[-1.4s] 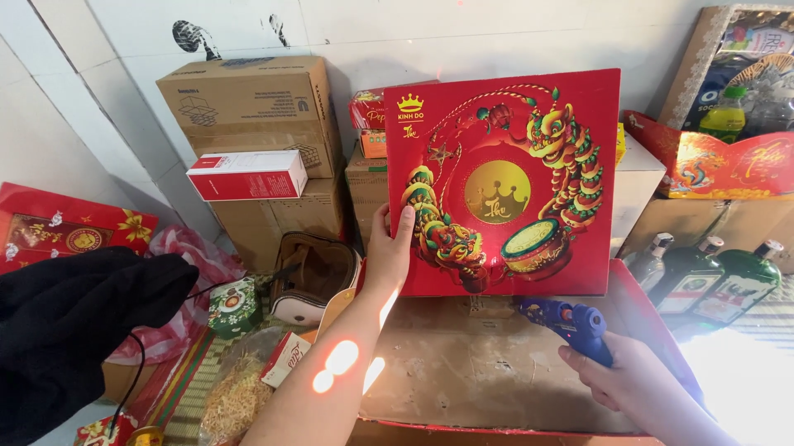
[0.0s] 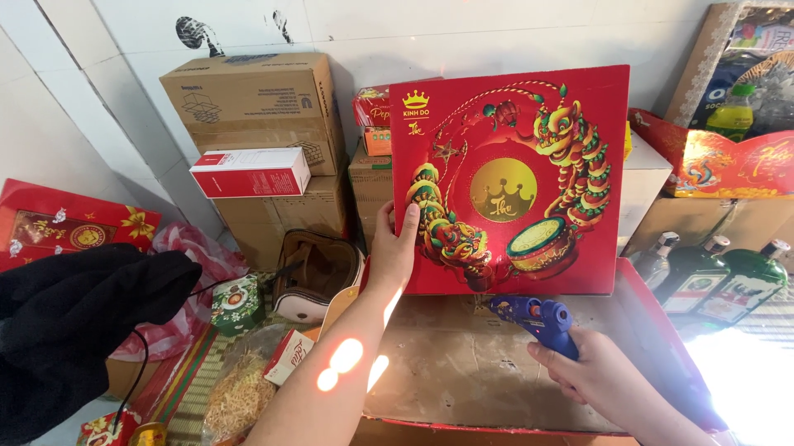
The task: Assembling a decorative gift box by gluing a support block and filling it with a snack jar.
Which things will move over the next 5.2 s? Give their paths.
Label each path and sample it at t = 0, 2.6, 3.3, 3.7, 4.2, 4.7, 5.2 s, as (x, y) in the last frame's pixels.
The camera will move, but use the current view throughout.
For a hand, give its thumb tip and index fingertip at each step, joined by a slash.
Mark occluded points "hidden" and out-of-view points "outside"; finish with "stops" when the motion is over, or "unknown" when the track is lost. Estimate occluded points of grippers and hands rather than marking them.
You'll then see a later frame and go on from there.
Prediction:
red Kinh Do gift box with lion dance artwork: (505, 186) (507, 206) (515, 211) (522, 201) (524, 209) (521, 204) (520, 203)
blue hot glue gun: (541, 321) hidden (653, 432) stops
left hand: (412, 206)/(403, 205) (435, 257)/(416, 223) (437, 260)/(412, 223) (444, 255)/(406, 201) (443, 254)/(407, 218) (441, 254)/(407, 215) (441, 257)/(401, 200)

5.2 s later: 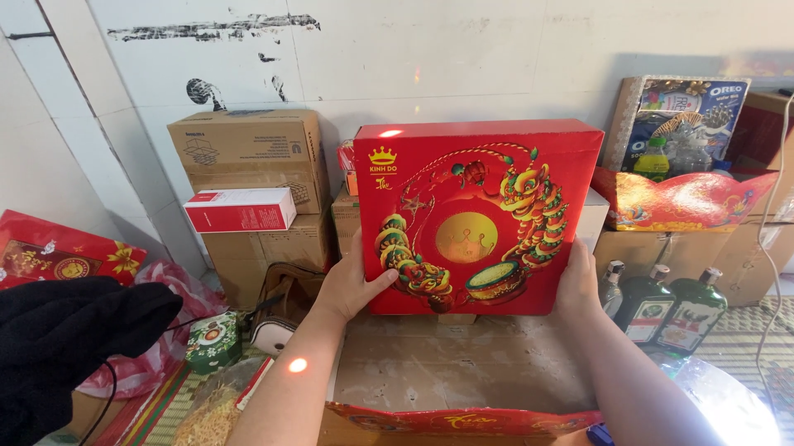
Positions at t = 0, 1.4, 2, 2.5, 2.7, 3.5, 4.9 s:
right hand: (567, 238)/(540, 240) (565, 251)/(532, 253) (559, 248)/(528, 249) (560, 244)/(535, 242) (562, 240)/(537, 242) (562, 242)/(542, 249) outside

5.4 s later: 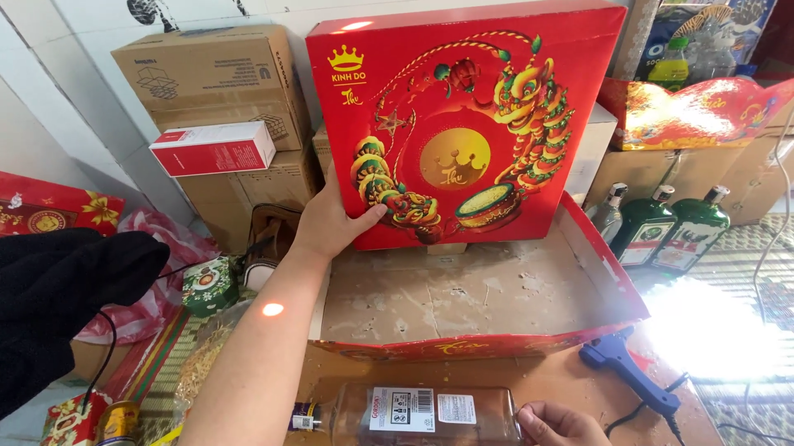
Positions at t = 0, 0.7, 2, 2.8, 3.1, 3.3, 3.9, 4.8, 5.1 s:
right hand: (518, 409)/(516, 425) (531, 413)/(523, 417) (529, 437)/(506, 398) (519, 442)/(491, 414) (519, 440)/(494, 414) (517, 437)/(496, 410) (521, 445)/(497, 414) (520, 440)/(516, 432) (517, 434)/(515, 433)

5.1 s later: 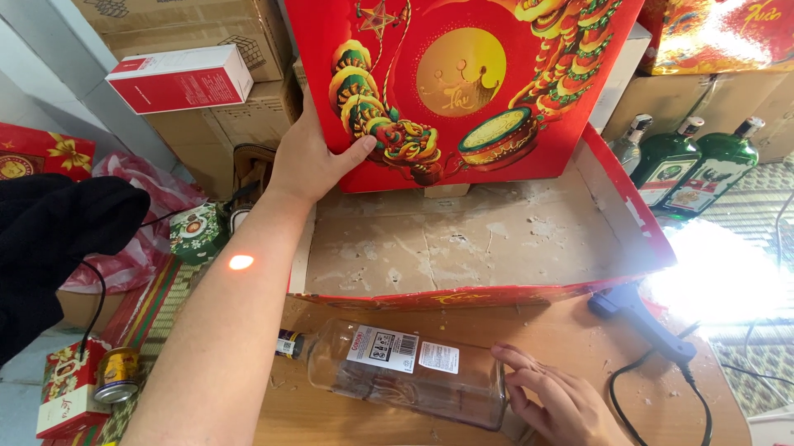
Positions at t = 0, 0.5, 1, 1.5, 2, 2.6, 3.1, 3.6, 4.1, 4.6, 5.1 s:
clear glass bottle with white labels: (402, 368) (397, 366) (398, 370) (395, 371) (387, 383) (394, 382) (410, 386) (558, 310) (507, 305) (519, 308) (522, 315)
right hand: (516, 381)/(514, 380) (507, 375)/(510, 377) (500, 385)/(479, 342) (497, 392)/(478, 360) (499, 381)/(477, 371) (512, 420)/(501, 358) (523, 397)/(503, 376) (598, 349)/(611, 193) (533, 353)/(529, 189) (549, 325)/(577, 258) (529, 361)/(593, 260)

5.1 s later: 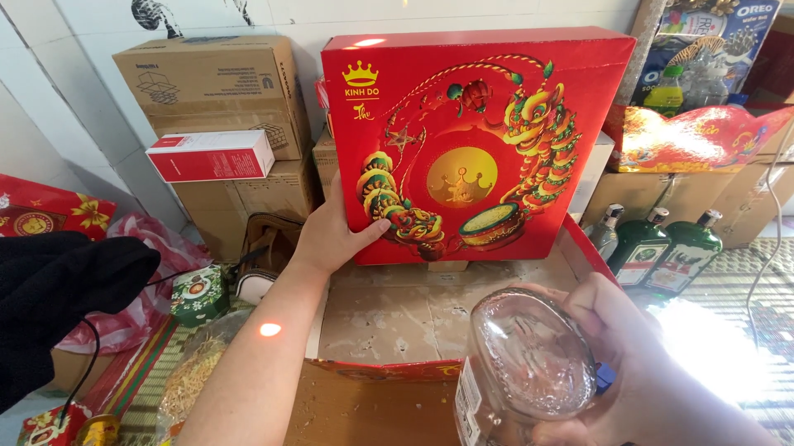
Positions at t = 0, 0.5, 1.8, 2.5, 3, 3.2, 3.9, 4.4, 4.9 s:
clear glass bottle with white labels: (521, 384) (522, 387) (503, 398) (508, 399) (502, 391) (507, 389) (504, 383) (507, 380) (510, 383)
right hand: (529, 428)/(577, 336) (525, 433)/(562, 332) (486, 439)/(538, 354) outside/(553, 376) outside/(544, 357) outside/(532, 344) (531, 440)/(538, 332) (531, 439)/(525, 357) (539, 444)/(517, 307)

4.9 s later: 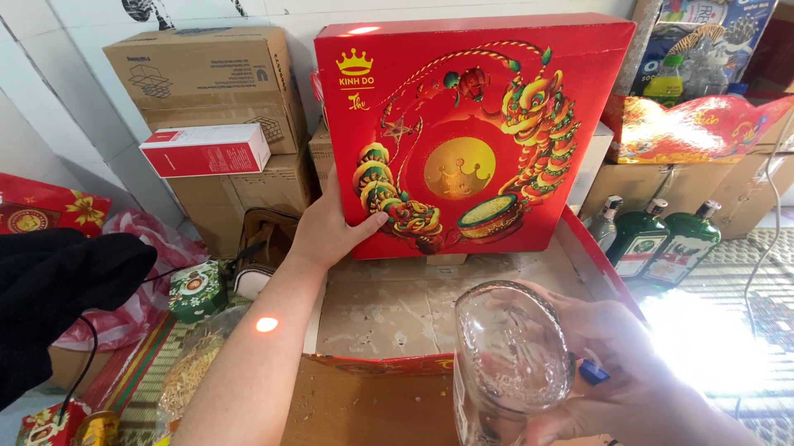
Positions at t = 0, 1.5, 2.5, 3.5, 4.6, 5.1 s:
clear glass bottle with white labels: (509, 377) (521, 394) (537, 384) (535, 389) (515, 386) (521, 389)
right hand: (538, 437)/(515, 300) (540, 444)/(554, 318) outside/(519, 332) (542, 432)/(494, 332) (538, 366)/(539, 375) (532, 391)/(525, 346)

